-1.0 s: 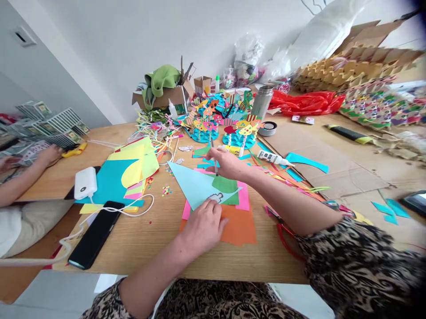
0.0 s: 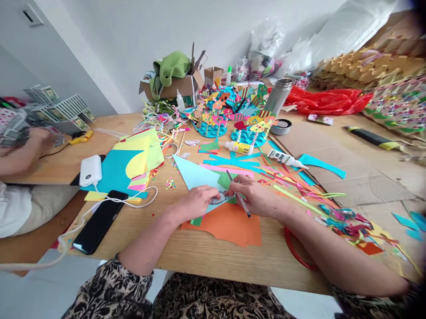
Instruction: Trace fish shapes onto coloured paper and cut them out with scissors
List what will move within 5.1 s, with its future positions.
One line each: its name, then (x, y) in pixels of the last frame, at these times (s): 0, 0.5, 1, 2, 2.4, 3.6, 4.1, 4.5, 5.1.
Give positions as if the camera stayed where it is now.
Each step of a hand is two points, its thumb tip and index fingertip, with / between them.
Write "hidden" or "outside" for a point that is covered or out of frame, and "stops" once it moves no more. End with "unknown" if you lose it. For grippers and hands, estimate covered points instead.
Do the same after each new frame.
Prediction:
pen: (239, 195) (259, 167) (235, 195) (230, 201) (229, 203) (234, 199) (235, 198) (236, 197) (238, 194)
right hand: (239, 198)/(229, 198) (273, 165)/(243, 163) (223, 202)/(222, 204) (221, 205)/(219, 206) (221, 206)/(218, 207) (229, 204)/(226, 205) (230, 204)/(228, 205) stops

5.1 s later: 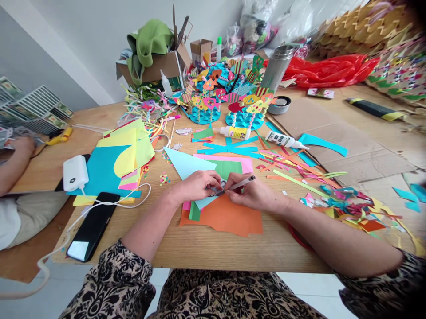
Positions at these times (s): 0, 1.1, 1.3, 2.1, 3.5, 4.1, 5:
pen: (237, 184) (240, 178) (240, 178) (242, 175) (245, 171) stops
right hand: (230, 193)/(228, 194) (232, 190)/(232, 189) (233, 190)/(232, 189) (232, 188)/(232, 187) (236, 184)/(238, 182) (232, 186)/(235, 184) (233, 181)/(234, 182)

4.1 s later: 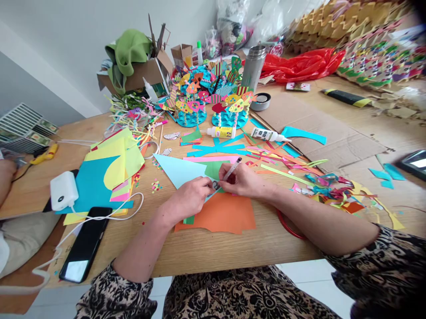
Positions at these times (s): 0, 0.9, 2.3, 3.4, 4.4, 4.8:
paper fish template: (214, 187) (214, 187) (206, 191) (216, 156) (169, 137) (170, 136)
pen: (230, 171) (231, 169) (219, 190) (226, 141) hidden hidden
left hand: (208, 192)/(217, 195) (207, 193)/(217, 196) (194, 181)/(203, 181) (189, 189)/(201, 192) (191, 191)/(201, 193) (191, 192)/(201, 194)
right hand: (222, 186)/(224, 183) (222, 181)/(224, 181) (216, 184)/(209, 182) (226, 158)/(225, 157) (180, 133)/(175, 135) (179, 135)/(176, 133)

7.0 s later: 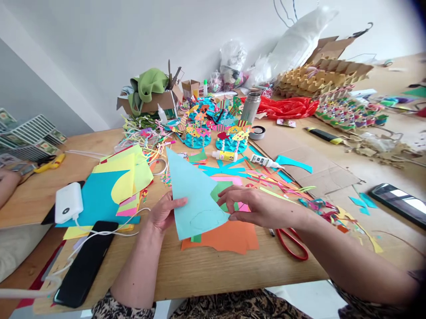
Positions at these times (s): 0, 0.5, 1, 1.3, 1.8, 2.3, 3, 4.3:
light blue paper sheet: (194, 200) (182, 181) (183, 178) (181, 175) (173, 176) (171, 176) (178, 180) (178, 179)
red-handled scissors: (288, 238) (286, 233) (264, 204) (242, 175) (219, 194) (224, 201) (220, 210) (219, 211)
left hand: (187, 197)/(190, 192) (186, 189)/(183, 179) (187, 188)/(182, 176) (180, 182)/(178, 176) (182, 183)/(176, 175) (176, 183)/(172, 176) (181, 188)/(178, 182) (187, 191)/(184, 186)
right hand: (232, 218)/(229, 214) (287, 232)/(292, 234) unknown

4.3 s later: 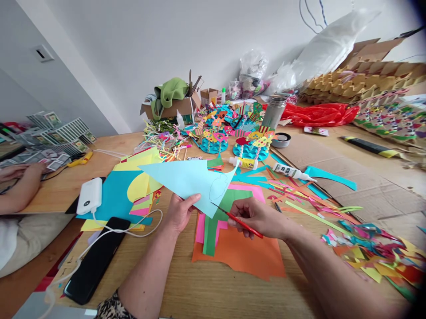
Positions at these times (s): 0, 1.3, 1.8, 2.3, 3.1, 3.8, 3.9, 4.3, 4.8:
light blue paper sheet: (192, 183) (195, 182) (196, 182) (198, 181) (197, 179) (200, 182) stops
red-handled scissors: (238, 222) (235, 221) (234, 220) (235, 222) (230, 212) stops
left hand: (202, 195)/(199, 189) (205, 196)/(202, 194) (206, 196)/(203, 196) (194, 187)/(191, 188) (200, 188)/(200, 185) (208, 192)/(210, 192) (209, 193)/(211, 192) (209, 192)/(209, 196) (212, 194)/(211, 204)
right hand: (225, 224)/(237, 226) (221, 224)/(234, 223) (221, 223)/(233, 221) (221, 224)/(233, 222) (219, 208)/(224, 211) (221, 205)/(223, 209) (221, 205)/(222, 208) (220, 204)/(225, 210) (218, 208)/(226, 210)

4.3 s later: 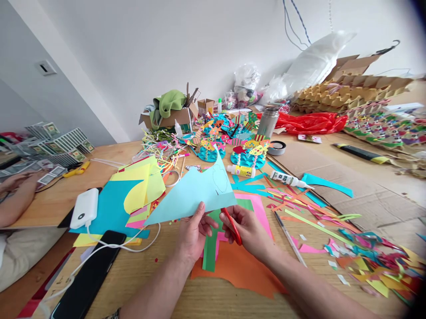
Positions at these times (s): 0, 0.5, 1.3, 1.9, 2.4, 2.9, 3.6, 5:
left hand: (208, 203)/(208, 207) (210, 205)/(210, 215) (211, 205)/(210, 222) (211, 206)/(209, 221) (211, 207)/(210, 223) (213, 208)/(211, 223) (213, 209)/(211, 227) (212, 208)/(210, 221)
right hand: (219, 215)/(224, 221) (216, 219)/(225, 221) (217, 217)/(225, 220) (217, 217)/(225, 221) (216, 224)/(226, 220) (217, 223)/(226, 219) stops

